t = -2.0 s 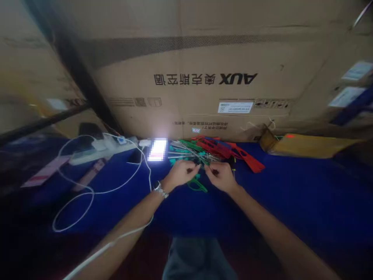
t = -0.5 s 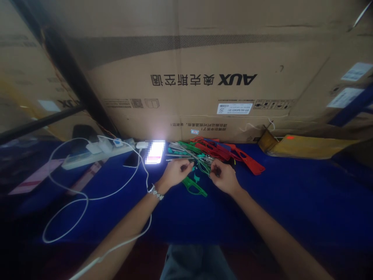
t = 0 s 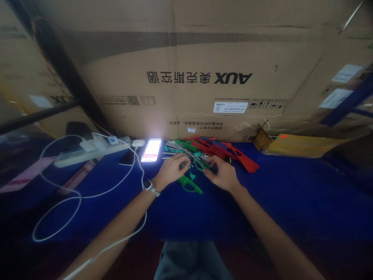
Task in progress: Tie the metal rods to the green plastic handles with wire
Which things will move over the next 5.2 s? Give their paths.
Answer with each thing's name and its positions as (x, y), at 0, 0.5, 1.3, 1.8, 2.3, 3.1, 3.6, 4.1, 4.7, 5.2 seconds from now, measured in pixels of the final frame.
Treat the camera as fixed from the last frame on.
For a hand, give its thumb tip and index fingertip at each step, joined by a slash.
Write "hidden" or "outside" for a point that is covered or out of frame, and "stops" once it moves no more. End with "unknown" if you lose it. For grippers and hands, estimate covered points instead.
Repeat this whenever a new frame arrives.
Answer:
green plastic handle: (202, 165) (205, 166) (206, 165) (206, 165) (205, 165) (206, 165) (206, 166) (210, 166) (208, 165) (207, 167)
thin white wire: (198, 162) (201, 163) (198, 161) (199, 160) (199, 161) (200, 158) (198, 155) (198, 154) (192, 150) (194, 151)
left hand: (189, 162)/(189, 165) (192, 158)/(195, 158) (189, 154)/(194, 154) (189, 154)/(194, 154) (192, 161)/(191, 159) (199, 156)/(197, 157) (197, 154)/(195, 158) (195, 152)/(192, 158) (191, 149)/(190, 153) (194, 149)/(194, 153)
right hand: (206, 170)/(208, 163) (204, 174)/(206, 161) (205, 171)/(206, 165) (205, 170)/(205, 170) (203, 170)/(206, 161) (200, 169)/(207, 175) (203, 165)/(204, 170) (210, 161)/(208, 165) (209, 167)/(208, 165) (203, 169)/(200, 159)

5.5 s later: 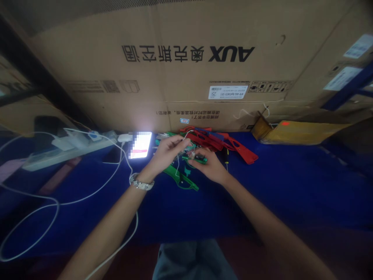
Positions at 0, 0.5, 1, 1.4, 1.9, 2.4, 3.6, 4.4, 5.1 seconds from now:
green plastic handle: (200, 159) (198, 160) (197, 161) (194, 162) (191, 158) (198, 162) stops
small teal plastic piece: (187, 171) (187, 171) (187, 171) (187, 171) hidden hidden (188, 155) (191, 154) (195, 156)
thin white wire: (183, 145) (181, 152) (180, 154) (180, 154) (186, 151) (195, 147) (197, 149) stops
left hand: (190, 141)/(190, 147) (180, 153)/(184, 148) (177, 148)/(187, 146) (176, 150)/(186, 144) (181, 151)/(185, 149) (190, 166)/(187, 165) (194, 159)/(192, 157) (192, 151)/(192, 156) (193, 158)/(193, 152)
right hand: (188, 161)/(191, 160) (201, 164)/(198, 160) (204, 158)/(202, 154) (192, 166)/(193, 166) (183, 176)/(184, 177) (201, 160)/(202, 159) stops

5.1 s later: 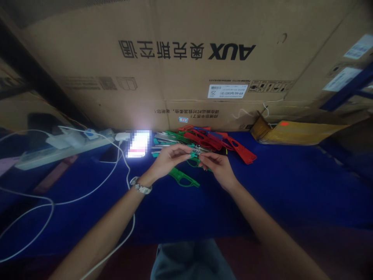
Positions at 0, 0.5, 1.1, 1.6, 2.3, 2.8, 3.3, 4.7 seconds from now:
green plastic handle: (197, 161) (198, 161) (197, 161) (197, 160) (205, 163) stops
left hand: (191, 158)/(192, 152) (192, 157)/(192, 152) (193, 159)/(196, 153) (192, 159)/(196, 153) (190, 150)/(190, 152) (195, 156)/(193, 152) (199, 158)/(200, 156) (197, 165)/(201, 162)
right hand: (199, 157)/(198, 157) (198, 157)/(197, 157) (197, 158)/(198, 159) (198, 161)/(197, 156) (201, 164)/(195, 155) (203, 164)/(194, 158) stops

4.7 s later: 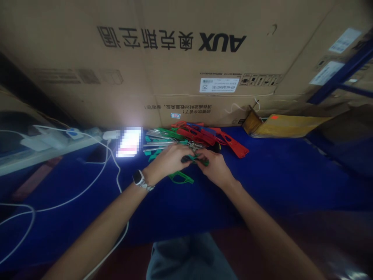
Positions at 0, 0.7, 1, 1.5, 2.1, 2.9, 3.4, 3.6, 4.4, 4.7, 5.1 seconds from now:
green plastic handle: (199, 160) (201, 160) (202, 162) (201, 163) (195, 155) (192, 147) (193, 147) (194, 146) (190, 144) stops
left hand: (191, 162)/(194, 159) (192, 159)/(196, 160) (192, 160)/(196, 161) (190, 162)/(194, 164) (180, 155)/(185, 155) (178, 152)/(187, 147) (179, 153)/(190, 146) (177, 154)/(191, 144) (174, 150)/(187, 143) stops
right hand: (198, 161)/(194, 155) (211, 165)/(203, 158) (204, 166)/(198, 161) (198, 166)/(194, 159) (192, 159)/(187, 150) (191, 155)/(186, 147) (191, 154)/(187, 146) (192, 153)/(188, 144) (186, 146)/(187, 143) stops

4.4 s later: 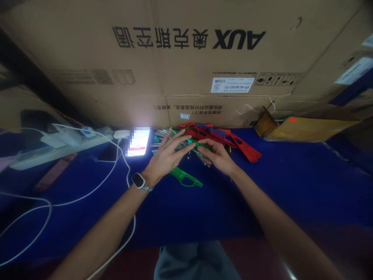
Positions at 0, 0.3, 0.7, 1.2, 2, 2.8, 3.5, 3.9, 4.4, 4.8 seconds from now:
thin white wire: hidden hidden hidden (179, 132) (176, 133) (175, 136) (176, 135) (176, 140) stops
left hand: (184, 151)/(198, 145) (184, 151)/(198, 145) (185, 153)/(197, 143) (186, 142)/(183, 140) (187, 140)/(185, 142) (188, 144)/(185, 144) (189, 142)/(186, 143) (190, 147)/(185, 144) stops
right hand: (197, 148)/(197, 145) (196, 149)/(196, 146) (196, 148)/(197, 144) (192, 149)/(195, 144) (192, 149)/(195, 147) (191, 150)/(196, 149) (192, 149)/(199, 149) stops

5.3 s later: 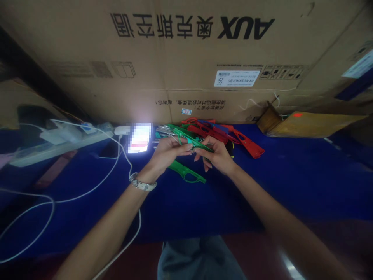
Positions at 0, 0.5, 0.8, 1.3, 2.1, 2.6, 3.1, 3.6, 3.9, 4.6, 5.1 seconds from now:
small teal plastic piece: (190, 142) (190, 142) (190, 144) (191, 143) (189, 142) (189, 143) (186, 143) (185, 142) (184, 139) stops
thin white wire: (180, 138) (180, 139) (180, 138) (181, 139) (180, 139) (180, 140) (179, 139) (178, 136) (176, 134) stops
left hand: (196, 146)/(190, 143) (196, 147)/(191, 145) (192, 140)/(191, 143) (194, 149)/(191, 146) (198, 148)/(194, 151) (196, 148)/(193, 148) (197, 148)/(195, 149) (196, 145)/(193, 147) (194, 143)/(189, 146) (193, 143)/(190, 143) (193, 140)/(187, 143)

